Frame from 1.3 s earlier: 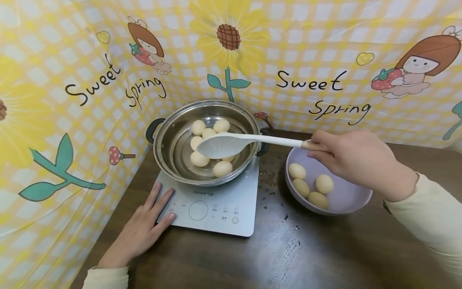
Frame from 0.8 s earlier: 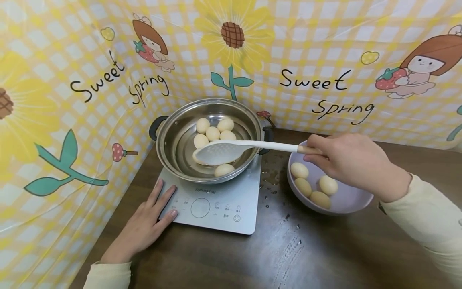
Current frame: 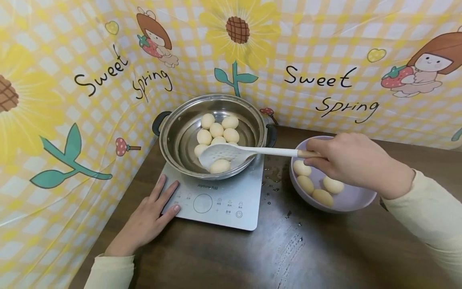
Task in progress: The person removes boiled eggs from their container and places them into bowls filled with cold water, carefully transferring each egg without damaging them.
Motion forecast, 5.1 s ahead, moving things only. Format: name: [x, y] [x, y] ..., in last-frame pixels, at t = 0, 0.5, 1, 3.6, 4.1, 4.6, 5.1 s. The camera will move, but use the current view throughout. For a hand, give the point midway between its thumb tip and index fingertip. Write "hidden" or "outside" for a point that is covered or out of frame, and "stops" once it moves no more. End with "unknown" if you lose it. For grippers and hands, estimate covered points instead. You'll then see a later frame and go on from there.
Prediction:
white slotted spoon: [247, 153] [242, 153] [246, 149] [365, 159] [359, 149] [297, 132] [251, 138]
boiled egg: [220, 166] [210, 165] [212, 149] [351, 190] stops
right hand: [297, 160] [291, 160] [295, 157] [424, 178] [423, 174] [356, 154] [298, 149]

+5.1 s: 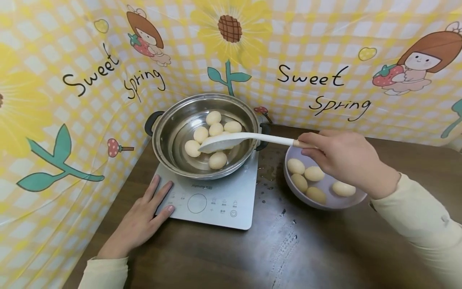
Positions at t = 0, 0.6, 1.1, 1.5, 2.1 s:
white slotted spoon: [244, 137] [240, 147] [238, 153] stops
boiled egg: [217, 161] [213, 168] [212, 167] [203, 164] [204, 157]
right hand: [291, 148] [288, 154] [286, 159] [280, 159] [282, 156]

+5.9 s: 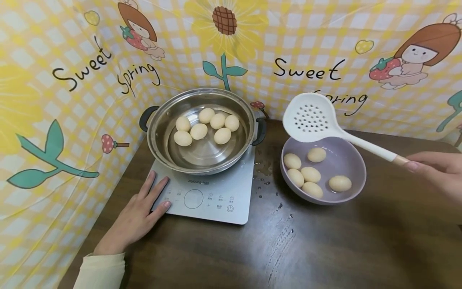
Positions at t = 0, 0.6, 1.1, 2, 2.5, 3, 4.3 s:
white slotted spoon: [337, 130] [255, 108] [241, 120] [247, 130] [238, 144] [228, 148] [265, 143]
boiled egg: [222, 136] [222, 136] [222, 136] [230, 148] [212, 160] [202, 159] [238, 143]
right hand: [395, 161] [313, 138] [292, 140] [292, 142] [291, 152] [276, 153] [321, 154]

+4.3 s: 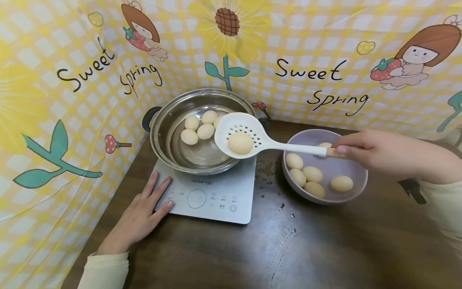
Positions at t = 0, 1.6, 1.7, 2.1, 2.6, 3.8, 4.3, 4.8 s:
white slotted spoon: [267, 143] [362, 129] [364, 127] [334, 130] [259, 113] [243, 144] [233, 144] [234, 148]
boiled egg: [240, 143] [327, 165] stops
boiled egg: [236, 124] [236, 124] [236, 124] [236, 124] [236, 124] [215, 162] [207, 157] [210, 153]
right hand: [323, 154] [416, 163] [416, 163] [390, 163] [318, 133] [296, 149] [286, 151] [282, 155]

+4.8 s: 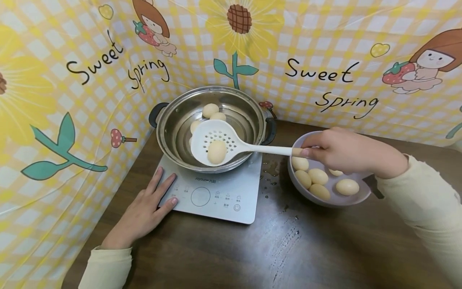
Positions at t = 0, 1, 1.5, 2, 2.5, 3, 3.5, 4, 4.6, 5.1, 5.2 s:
white slotted spoon: [242, 147] [276, 142] [330, 152] [359, 153] [369, 134] [355, 135] [282, 120] [244, 126] [252, 134] [248, 145] [247, 145]
boiled egg: [217, 152] [260, 138] [315, 145] [335, 149] [317, 161] stops
boiled egg: [217, 137] [217, 137] [217, 137] [217, 137] [217, 137] [217, 137] [217, 137] [217, 137] [218, 154] [218, 161] [217, 161]
right hand: [291, 156] [340, 162] [395, 180] [415, 188] [417, 174] [402, 173] [337, 156] [292, 146] [302, 149] [301, 159] [300, 158]

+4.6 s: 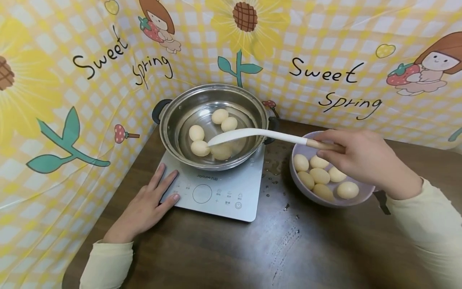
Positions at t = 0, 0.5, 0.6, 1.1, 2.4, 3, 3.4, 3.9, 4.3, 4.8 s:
white slotted spoon: [256, 132] [251, 143] [250, 143] [242, 144] [287, 137] [338, 155] [359, 166] [388, 150] [359, 138] [320, 122]
boiled egg: [221, 152] [221, 159] [220, 158] [211, 154] [265, 131] [334, 146] [355, 158] [346, 148] [341, 152] [341, 152]
right hand: [305, 148] [304, 158] [303, 157] [292, 153] [346, 162] [400, 190] [417, 202] [439, 196] unknown

